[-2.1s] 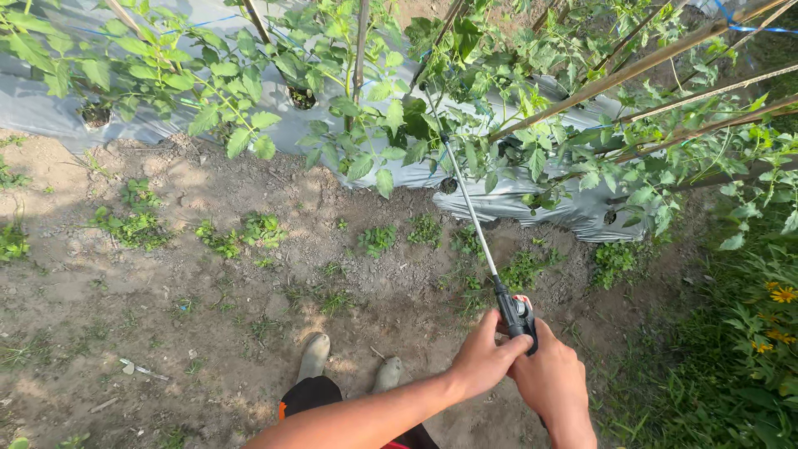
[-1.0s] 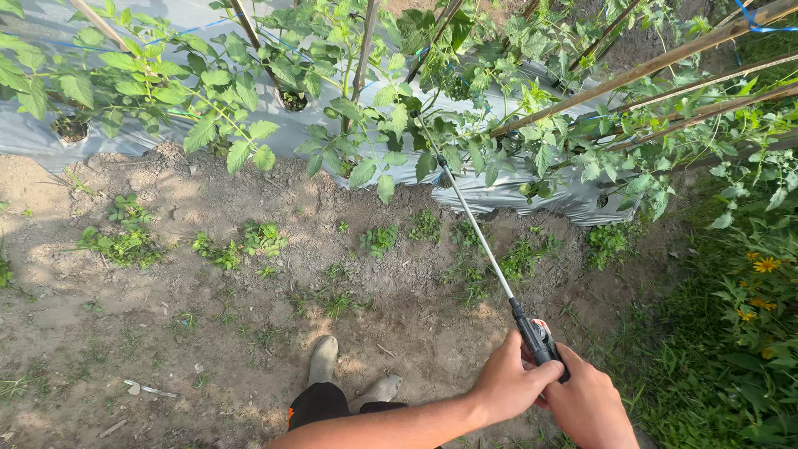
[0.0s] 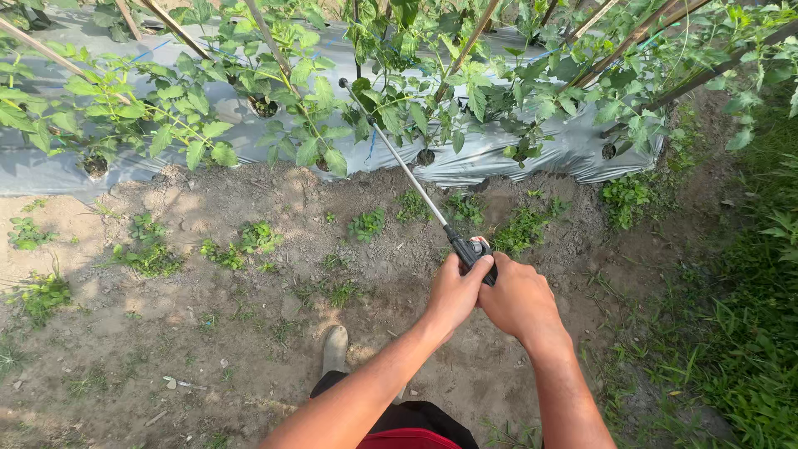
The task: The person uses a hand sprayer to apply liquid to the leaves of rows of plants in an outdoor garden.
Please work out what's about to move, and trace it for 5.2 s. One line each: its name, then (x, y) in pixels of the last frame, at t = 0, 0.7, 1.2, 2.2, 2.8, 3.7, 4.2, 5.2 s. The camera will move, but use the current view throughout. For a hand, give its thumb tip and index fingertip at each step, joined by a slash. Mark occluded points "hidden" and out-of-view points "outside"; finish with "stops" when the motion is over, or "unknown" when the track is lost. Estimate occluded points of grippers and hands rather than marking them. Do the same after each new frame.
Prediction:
sprayer wand with black handle: (446, 226) (431, 178) (304, 104) (201, 32) (187, 29) (177, 13) (180, 40) (372, 118)
left hand: (488, 260)/(483, 263) (478, 230)/(471, 211) (333, 142)/(341, 131) (223, 70)/(233, 68) (194, 39)/(200, 58) (192, 46)/(191, 49) (189, 55)/(199, 77) (401, 150)/(397, 161)
right hand: (478, 285)/(494, 268) (461, 249)/(481, 224) (319, 167)/(350, 141) (230, 82)/(248, 76) (206, 62)/(210, 78) (186, 36)/(188, 50) (199, 75)/(198, 93) (382, 189)/(387, 181)

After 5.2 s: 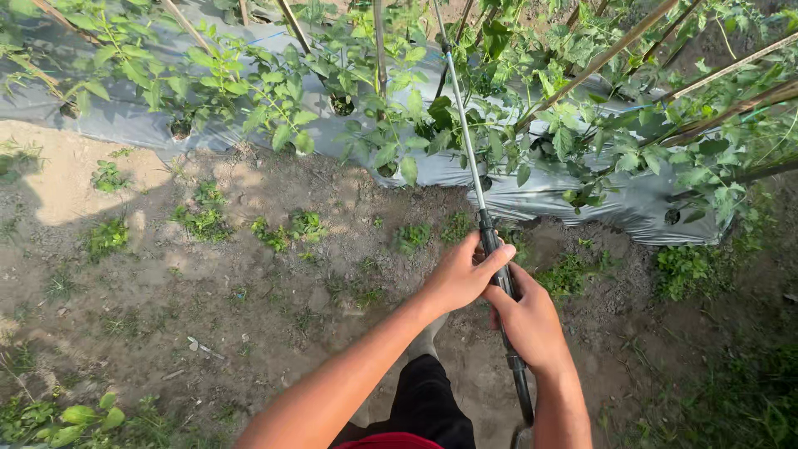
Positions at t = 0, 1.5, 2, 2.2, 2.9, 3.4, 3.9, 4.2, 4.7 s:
sprayer wand with black handle: (483, 210) (397, 208) (366, 246) (353, 268) (358, 270) (357, 261) (342, 245) (338, 243) (350, 234)
left hand: (510, 251)/(496, 252) (421, 268)/(407, 239) (378, 296)/(372, 276) (364, 315)/(355, 297) (362, 309)/(360, 292) (353, 295)/(352, 281) (339, 274)/(339, 262) (335, 275)/(336, 260) (350, 262)/(349, 255)
right hand: (482, 286)/(483, 273) (411, 283)/(431, 254) (363, 317)/(376, 306) (340, 344)/(348, 322) (355, 321)/(347, 324) (348, 308)/(334, 310) (339, 279)/(324, 285) (331, 279)/(308, 274) (351, 281)/(326, 274)

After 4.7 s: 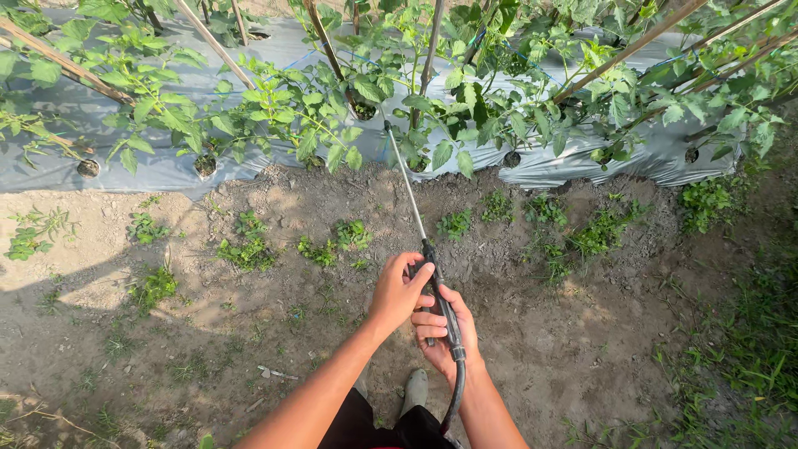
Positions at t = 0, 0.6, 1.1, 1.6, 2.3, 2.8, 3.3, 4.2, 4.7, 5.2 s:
sprayer wand with black handle: (424, 239) (437, 257) (433, 308) (430, 323) (316, 395) (250, 301) (294, 248) (340, 202) (344, 228) (324, 277)
left hand: (430, 267)/(420, 260) (446, 289)/(433, 279) (455, 328)/(441, 338) (446, 346)/(444, 350) (335, 408)/(336, 414) (272, 312)/(277, 321) (316, 255)/(316, 272) (367, 207)/(375, 224) (368, 245)/(366, 255) (349, 285)/(353, 289)
right hand: (444, 286)/(417, 286) (449, 304)/(441, 317) (450, 379)/(462, 353) (433, 403)/(467, 361) outside/(364, 417) (287, 375)/(308, 327) (325, 311)/(343, 285) (376, 254)/(399, 243) (387, 293)/(411, 263) (364, 333)/(379, 305)

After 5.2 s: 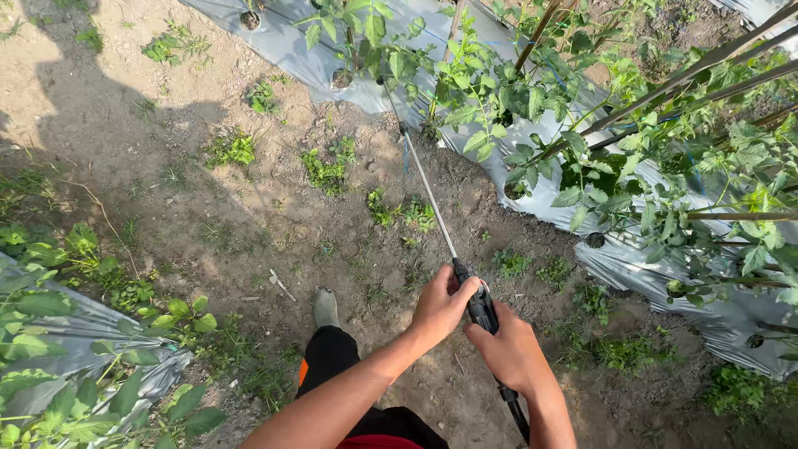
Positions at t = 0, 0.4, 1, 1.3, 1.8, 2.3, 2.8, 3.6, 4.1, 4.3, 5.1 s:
sprayer wand with black handle: (455, 258) (451, 245) (423, 245) (433, 240) (434, 250) (397, 245) (337, 184) (303, 126) (296, 127) (293, 131) (280, 113)
left hand: (477, 280)/(467, 284) (465, 273)/(457, 271) (442, 269)/(419, 270) (442, 266)/(428, 260) (440, 278)/(427, 264) (410, 265)/(396, 267) (352, 203)/(343, 202) (302, 154)/(296, 142) (292, 161)/(295, 150) (288, 159)/(296, 156) (273, 144)/(280, 142)
right hand: (471, 329)/(485, 313) (452, 299)/(463, 298) (431, 293)/(428, 304) (440, 273)/(430, 285) (444, 286)/(434, 294) (405, 281)/(400, 296) (335, 227)/(337, 237) (287, 176)/(283, 186) (269, 165)/(277, 164) (264, 167)/(278, 170) (252, 135)/(244, 142)

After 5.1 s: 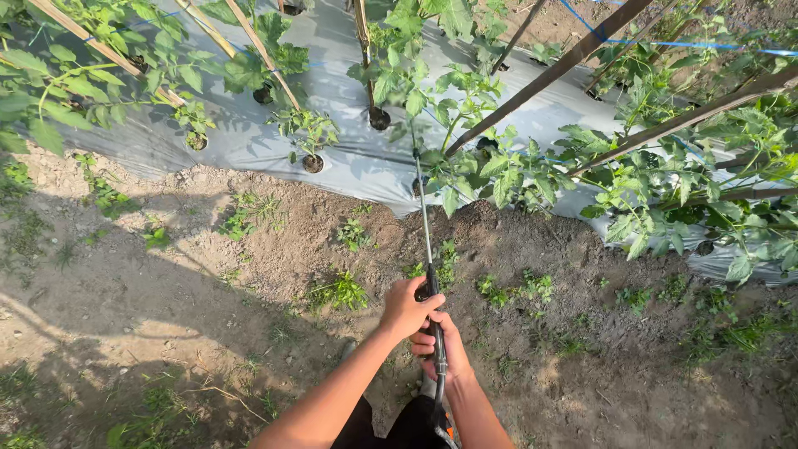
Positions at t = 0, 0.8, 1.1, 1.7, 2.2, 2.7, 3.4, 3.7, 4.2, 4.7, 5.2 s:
sprayer wand with black handle: (430, 264) (448, 272) (436, 246) (395, 209) (395, 188) (401, 183) (393, 176) (388, 199) stops
left hand: (440, 300)/(429, 285) (462, 301)/(443, 292) (448, 279)/(430, 274) (393, 239)/(392, 231) (376, 234)/(376, 211) (379, 222)/(379, 206) (379, 213)/(373, 203) (383, 227)/(380, 211) (380, 223)/(385, 211) (380, 222)/(383, 210) (376, 230)/(379, 215)
right hand: (433, 312)/(428, 322) (452, 322)/(446, 336) (438, 297)/(432, 308) (372, 252)/(372, 249) (366, 221)/(395, 221) (372, 217)/(398, 219) (369, 210)/(380, 204) (367, 231)/(383, 222) (365, 227)/(383, 223) (362, 229)/(381, 225) (361, 232)/(372, 233)

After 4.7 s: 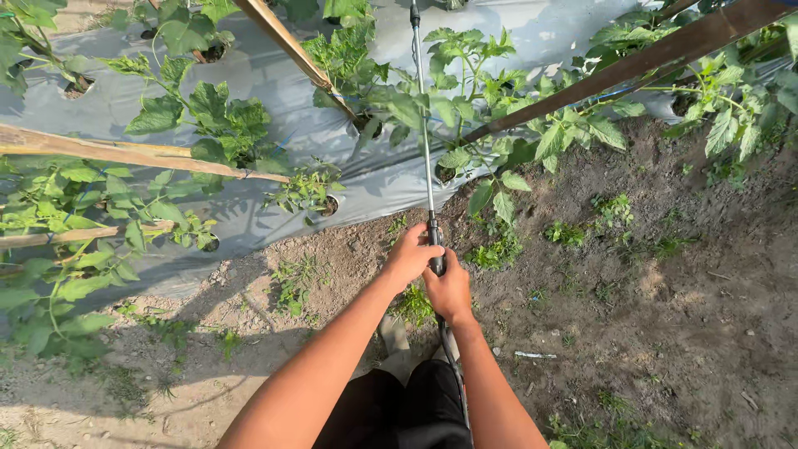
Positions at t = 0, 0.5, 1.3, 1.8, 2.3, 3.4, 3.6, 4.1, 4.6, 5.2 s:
sprayer wand with black handle: (431, 212) (434, 217) (428, 246) (451, 253) (458, 279) (544, 377) (535, 316) (500, 169) (488, 143) (467, 146)
left hand: (441, 251)/(438, 232) (440, 259)/(434, 237) (440, 280)/(431, 264) (462, 295)/(457, 273) (470, 302)/(450, 277) (558, 394)/(550, 392) (546, 322)/(539, 316) (550, 227)/(509, 205) (526, 208)/(505, 203) (517, 186)/(517, 184)
right hand: (425, 267)/(442, 250) (426, 271)/(437, 263) (430, 302)/(440, 283) (461, 306)/(477, 282) (460, 341)/(479, 314) outside/(576, 428) (552, 410)/(559, 389) (499, 273)/(538, 248) (505, 244)/(538, 218) (535, 221)/(545, 178)

